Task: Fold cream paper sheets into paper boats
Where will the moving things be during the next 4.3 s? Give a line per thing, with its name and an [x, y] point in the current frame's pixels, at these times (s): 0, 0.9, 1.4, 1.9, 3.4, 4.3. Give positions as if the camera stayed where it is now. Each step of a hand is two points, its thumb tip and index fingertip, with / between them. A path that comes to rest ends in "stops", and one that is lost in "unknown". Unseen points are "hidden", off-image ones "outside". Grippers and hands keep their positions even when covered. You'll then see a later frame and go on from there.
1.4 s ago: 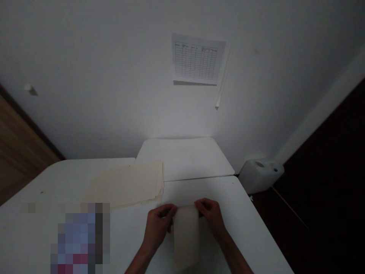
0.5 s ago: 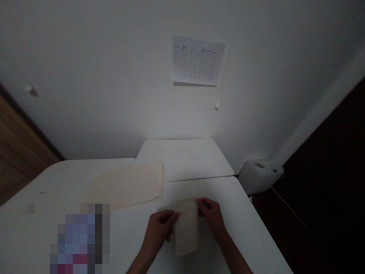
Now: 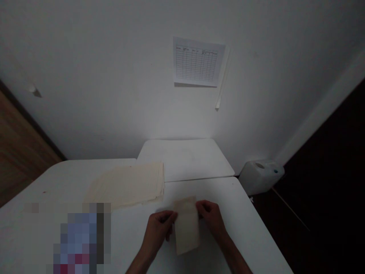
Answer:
left hand: [178, 213]/[178, 220] [177, 212]/[178, 219] [176, 208]/[176, 211] stops

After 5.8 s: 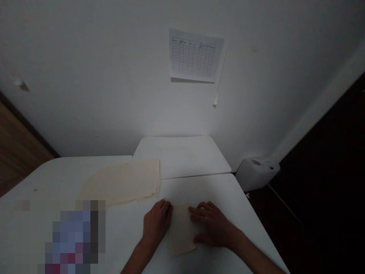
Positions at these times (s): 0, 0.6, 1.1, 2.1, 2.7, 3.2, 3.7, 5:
folded cream paper sheet: [182, 230] [185, 229] [182, 229] [182, 227] [185, 227] [186, 227] [187, 227] [182, 200]
left hand: [170, 207]/[170, 208] [180, 231]/[185, 216] [183, 243]/[182, 211] [180, 251]/[178, 212] [187, 229]/[190, 209] [187, 231]/[189, 209] [185, 230]/[189, 209] [171, 204]/[175, 201]
right hand: [196, 245]/[191, 221] [197, 252]/[191, 220] [197, 252]/[191, 220] [195, 250]/[187, 210] [195, 250]/[188, 205] [196, 250]/[192, 231] [202, 254]/[201, 257] [192, 200]/[191, 201]

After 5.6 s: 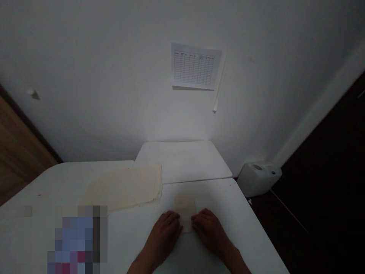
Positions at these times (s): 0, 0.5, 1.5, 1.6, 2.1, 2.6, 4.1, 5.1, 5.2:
left hand: [179, 228]/[182, 227] [180, 227]/[187, 212] [181, 227]/[184, 204] [181, 227]/[183, 204] [181, 226]/[184, 204] [176, 233]/[180, 227] [180, 229]/[186, 223] [184, 225]/[189, 212] [184, 226]/[190, 209]
right hand: [194, 227]/[192, 228] [193, 226]/[190, 218] [193, 230]/[191, 199] unknown

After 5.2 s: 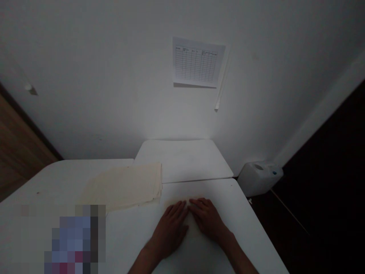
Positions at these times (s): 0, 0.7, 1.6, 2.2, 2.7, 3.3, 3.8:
folded cream paper sheet: [188, 214] [183, 220] [184, 218] [183, 220] [185, 218] [190, 214] [190, 213]
left hand: [184, 227]/[190, 209] [171, 243]/[177, 231] [169, 247]/[175, 238] [164, 247]/[174, 242] [171, 233]/[177, 229] [184, 213]/[186, 216] [184, 212]/[187, 211]
right hand: [196, 215]/[188, 208] [195, 235]/[190, 212] [193, 239]/[190, 241] [197, 237]/[194, 232] [197, 239]/[194, 228] [196, 239]/[194, 217] [195, 240]/[194, 217]

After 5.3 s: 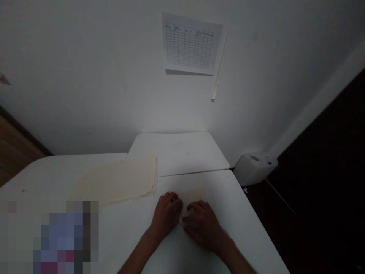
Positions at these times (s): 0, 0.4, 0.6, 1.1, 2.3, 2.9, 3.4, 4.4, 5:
left hand: [180, 205]/[183, 207] [180, 205]/[183, 206] [180, 205]/[182, 206] [180, 205]/[182, 206] [173, 235]/[185, 228] [173, 236]/[184, 228] [164, 223]/[173, 215] [163, 223]/[171, 209] [155, 218]/[160, 204]
right hand: [187, 228]/[183, 223] [188, 227]/[183, 224] [187, 223]/[184, 224] [187, 229]/[183, 208] [187, 232]/[184, 203] stops

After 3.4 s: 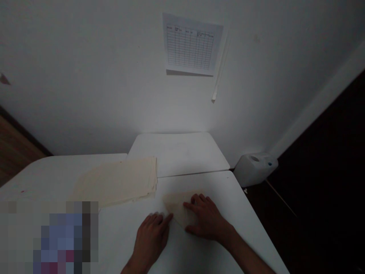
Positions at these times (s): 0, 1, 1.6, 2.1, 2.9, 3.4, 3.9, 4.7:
left hand: [165, 225]/[173, 216] [163, 224]/[172, 211] [156, 220]/[160, 205] [167, 238]/[186, 225] [168, 238]/[186, 221] [167, 238]/[184, 219] [165, 236]/[180, 216] [176, 218]/[174, 215]

